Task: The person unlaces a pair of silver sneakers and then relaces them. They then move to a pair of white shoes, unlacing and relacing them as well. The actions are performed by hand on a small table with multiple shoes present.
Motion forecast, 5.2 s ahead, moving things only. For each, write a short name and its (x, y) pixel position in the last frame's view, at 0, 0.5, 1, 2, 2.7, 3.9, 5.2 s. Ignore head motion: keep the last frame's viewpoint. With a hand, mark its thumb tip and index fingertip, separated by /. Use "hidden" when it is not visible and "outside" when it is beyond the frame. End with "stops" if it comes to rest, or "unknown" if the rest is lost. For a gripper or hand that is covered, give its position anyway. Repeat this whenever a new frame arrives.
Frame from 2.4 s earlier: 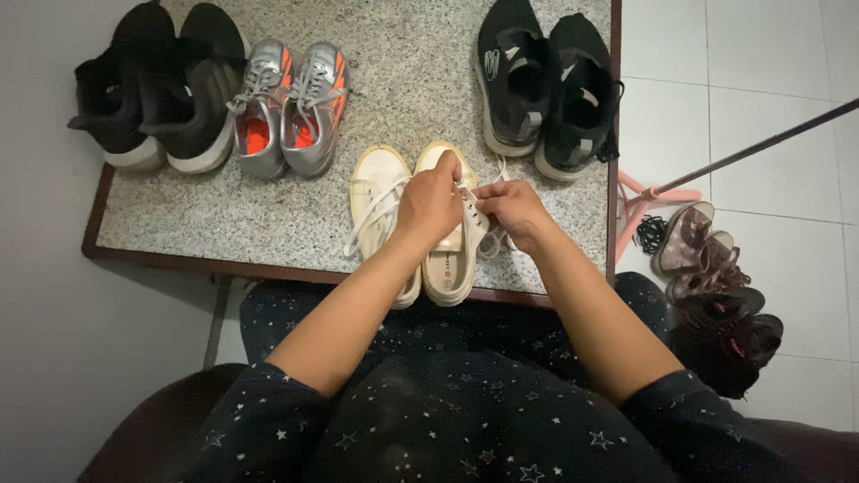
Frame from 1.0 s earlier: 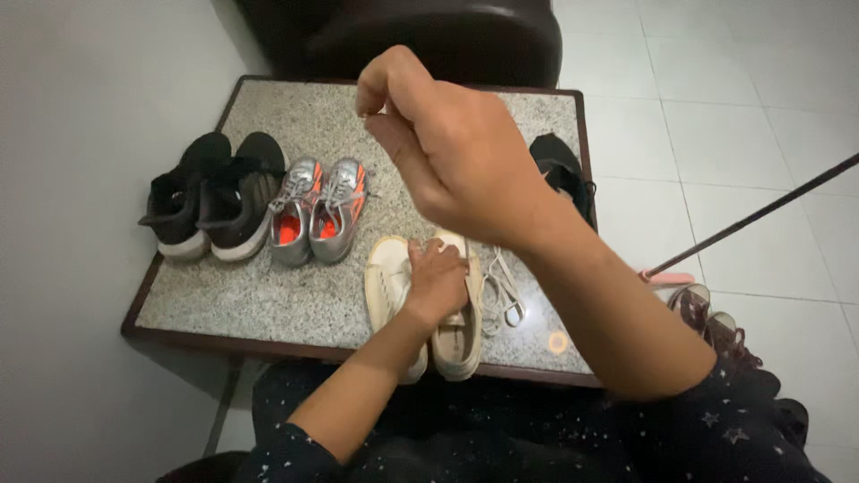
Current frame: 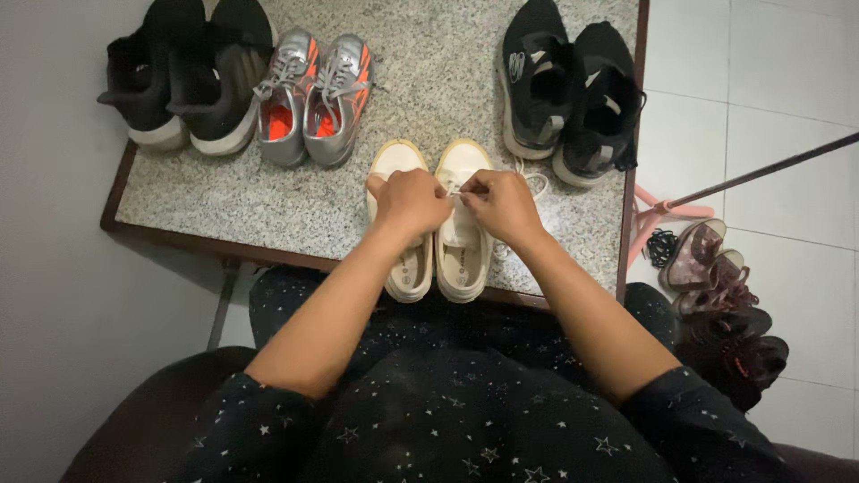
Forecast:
white shoelace: (454, 192) (446, 195) (447, 194) (402, 181) (421, 208) (431, 112) (472, 195)
left hand: (445, 205)/(440, 202) (437, 206)/(436, 203) (439, 201)/(438, 199) (289, 33)/(290, 40) (415, 272)/(436, 271) (379, 32)/(411, 41) (469, 168)/(467, 171)
right hand: (464, 198)/(465, 192) (457, 203)/(460, 200) (457, 201)/(458, 197) (444, 205)/(447, 199) (438, 189)/(438, 184) (469, 154)/(469, 147) (481, 207)/(480, 212)

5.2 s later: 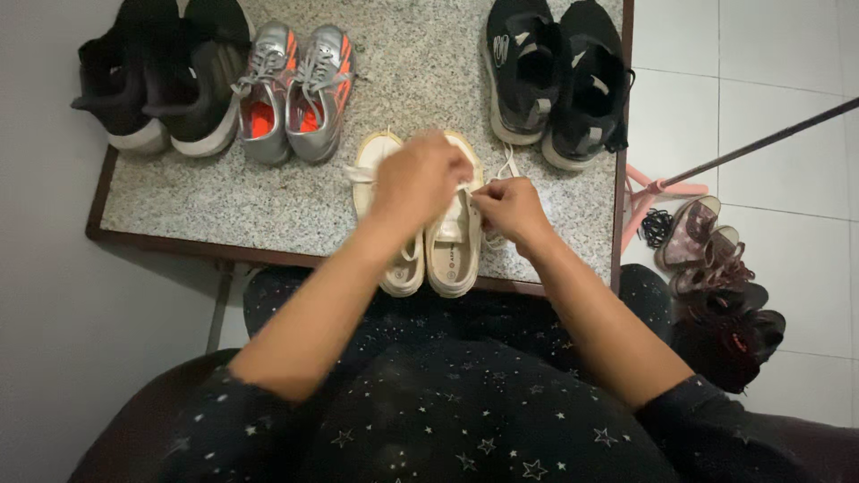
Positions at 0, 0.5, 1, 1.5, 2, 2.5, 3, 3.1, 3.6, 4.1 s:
white shoelace: (463, 190) (474, 194) (477, 195) (489, 176) (522, 169) (546, 157) (466, 190) (455, 197) (439, 201) (438, 206)
left hand: (459, 163)/(458, 165) (471, 195)/(468, 194) (470, 197)/(469, 197) (466, 202)/(474, 179) (484, 200)/(474, 200) (463, 220)/(437, 193) (450, 225)/(430, 217) (452, 218)/(432, 214) (430, 214)/(428, 212) (433, 211)/(434, 207)
right hand: (474, 201)/(474, 206) (485, 203)/(478, 202) (487, 200)/(478, 203) (505, 167)/(504, 169) (618, 59)/(611, 60) (655, 30)/(640, 37) (485, 174)/(484, 169) (471, 194)/(472, 188) (451, 207)/(453, 203) (447, 210)/(453, 204)

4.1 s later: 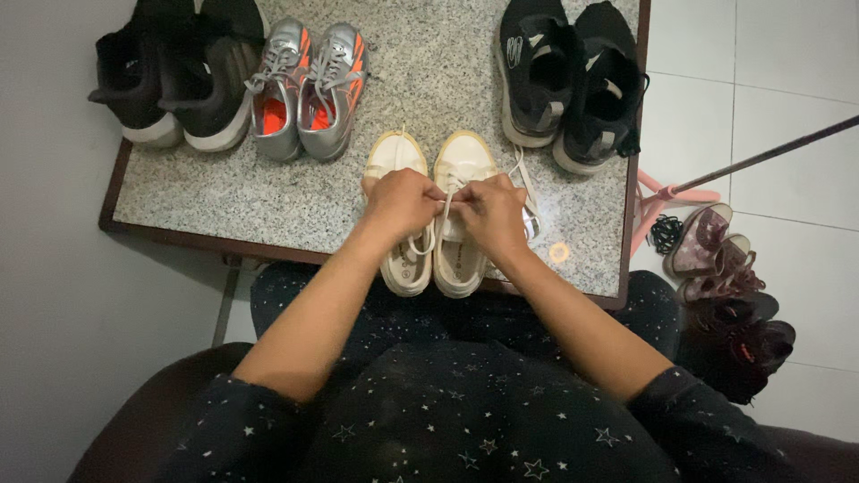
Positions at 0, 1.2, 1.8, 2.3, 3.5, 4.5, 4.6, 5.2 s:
white shoelace: (446, 203) (434, 253) (463, 91) (500, 148) (482, 198) (505, 191) (525, 194) (497, 208)
left hand: (440, 207)/(441, 203) (435, 256)/(451, 250) (469, 138)/(470, 107) (490, 163)/(490, 166) (474, 206)/(469, 206) (486, 218)/(479, 206) (486, 220)/(479, 207) (463, 222)/(448, 211)
right hand: (454, 206)/(460, 201) (447, 202)/(443, 187) (450, 102)/(446, 101) (502, 134)/(500, 129) (493, 213)/(487, 210) (536, 146)/(539, 145) (605, 109)/(602, 112) (521, 166)/(514, 153)

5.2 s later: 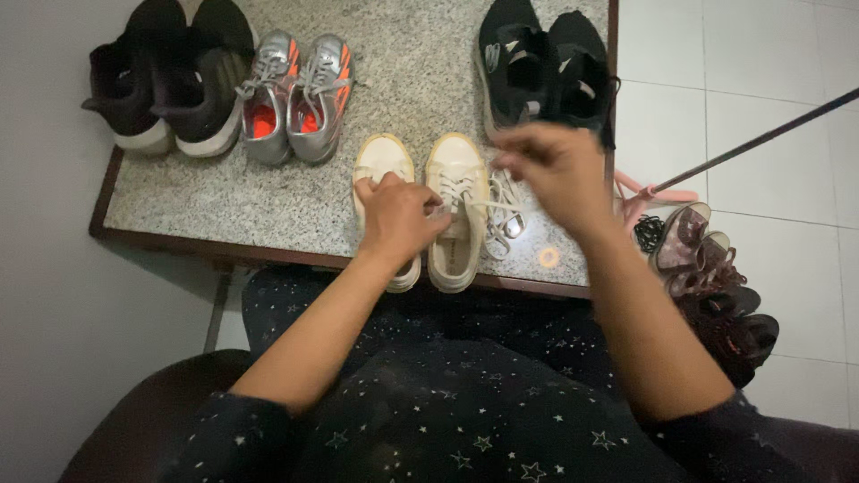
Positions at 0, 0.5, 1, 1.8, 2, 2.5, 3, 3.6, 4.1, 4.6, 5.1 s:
white shoelace: (481, 201) (438, 206) (439, 204) (422, 197) (445, 244) (432, 211) (452, 149) (462, 193) (462, 204) (471, 207) (474, 209)
left hand: (449, 218)/(434, 208) (429, 209)/(426, 209) (432, 211)/(431, 208) (375, 130)/(376, 134) (450, 237)/(453, 237) (431, 267)/(428, 257) (469, 132)/(477, 88) (470, 191)/(470, 192) (460, 209)/(457, 207) (465, 214)/(460, 213) (472, 215)/(466, 213)
right hand: (502, 160)/(495, 147) (451, 214)/(451, 210) (442, 218)/(447, 196) (442, 212)/(446, 204) (441, 211)/(445, 198) (429, 198)/(423, 193) (461, 99)/(456, 91) (469, 224)/(484, 213) (472, 225)/(473, 220) (482, 221)/(479, 218) (483, 219)/(477, 216)

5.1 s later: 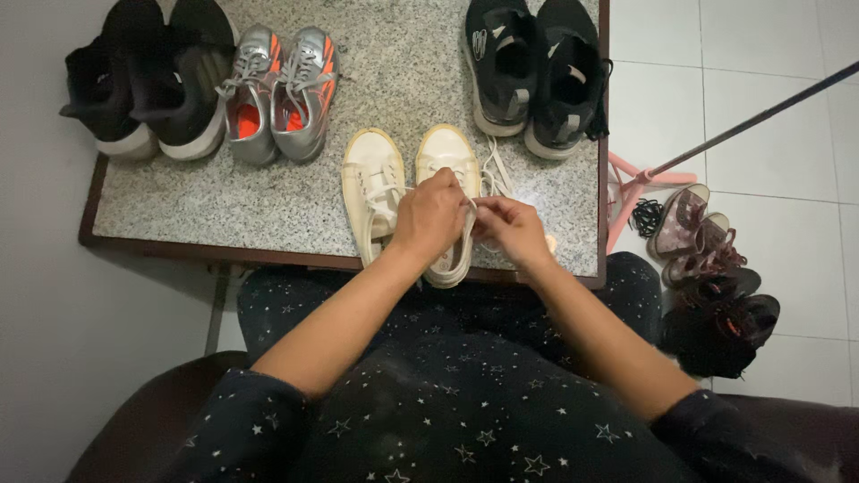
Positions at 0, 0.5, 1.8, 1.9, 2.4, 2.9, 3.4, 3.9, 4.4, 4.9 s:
white shoelace: (468, 201) (478, 191) (484, 145) (481, 141) (476, 129) (478, 148) (455, 182) (455, 193) (452, 188) (459, 176)
left hand: (466, 208)/(460, 205) (470, 212)/(468, 190) (496, 159)/(497, 147) (498, 144)/(501, 151) (490, 115)/(492, 131) (477, 131)/(490, 123) (390, 153)/(390, 167) (441, 205)/(440, 198) (421, 185)/(418, 190) (451, 171)/(456, 167)
right hand: (478, 211)/(472, 208) (499, 157)/(498, 157) (488, 119)/(482, 114) (491, 111)/(474, 94) (508, 130)/(507, 90) (494, 99)/(481, 112) (545, 115)/(539, 124) (480, 200)/(474, 187) (488, 187)/(487, 193) (470, 182)/(461, 178)

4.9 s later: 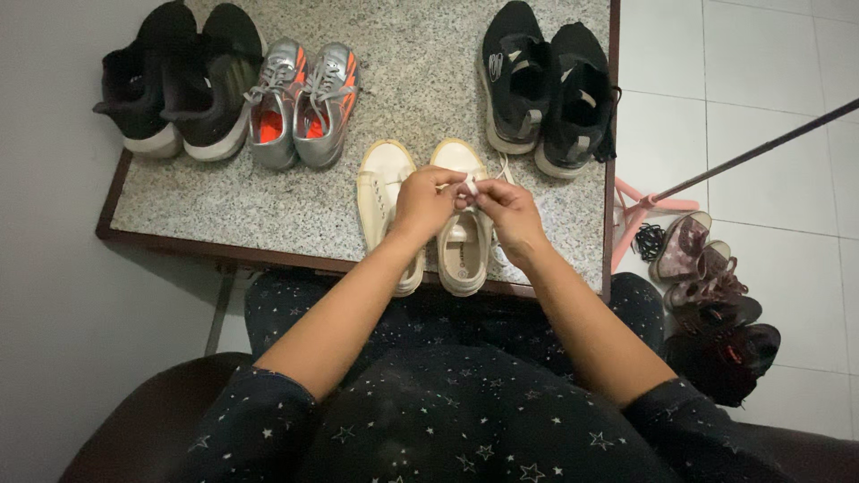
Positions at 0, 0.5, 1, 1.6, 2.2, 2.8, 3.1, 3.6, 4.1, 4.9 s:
white shoelace: (468, 188) (469, 191) (474, 192) (471, 200) (470, 199) (457, 198) (464, 199) (464, 214) stops
white shoelace: (505, 172) (505, 172) (505, 172) (505, 172) (505, 172) (505, 172) (505, 172) (509, 220) (540, 174) (505, 186)
left hand: (460, 183)/(465, 180) (470, 193)/(464, 192) (466, 194)/(467, 187) (467, 201)/(467, 195) (463, 211)/(465, 207) (435, 234)/(439, 217) (452, 242)/(453, 202) (456, 247)/(451, 201) (438, 230)/(422, 180) (382, 214)/(387, 230)
right hand: (477, 194)/(469, 190) (474, 199)/(474, 189) (477, 205)/(476, 189) (471, 206)/(472, 195) (473, 191)/(477, 171) (483, 186)/(495, 162) (473, 240)/(490, 184) (507, 248)/(509, 208) (545, 190)/(544, 188) (679, 115)/(662, 168)

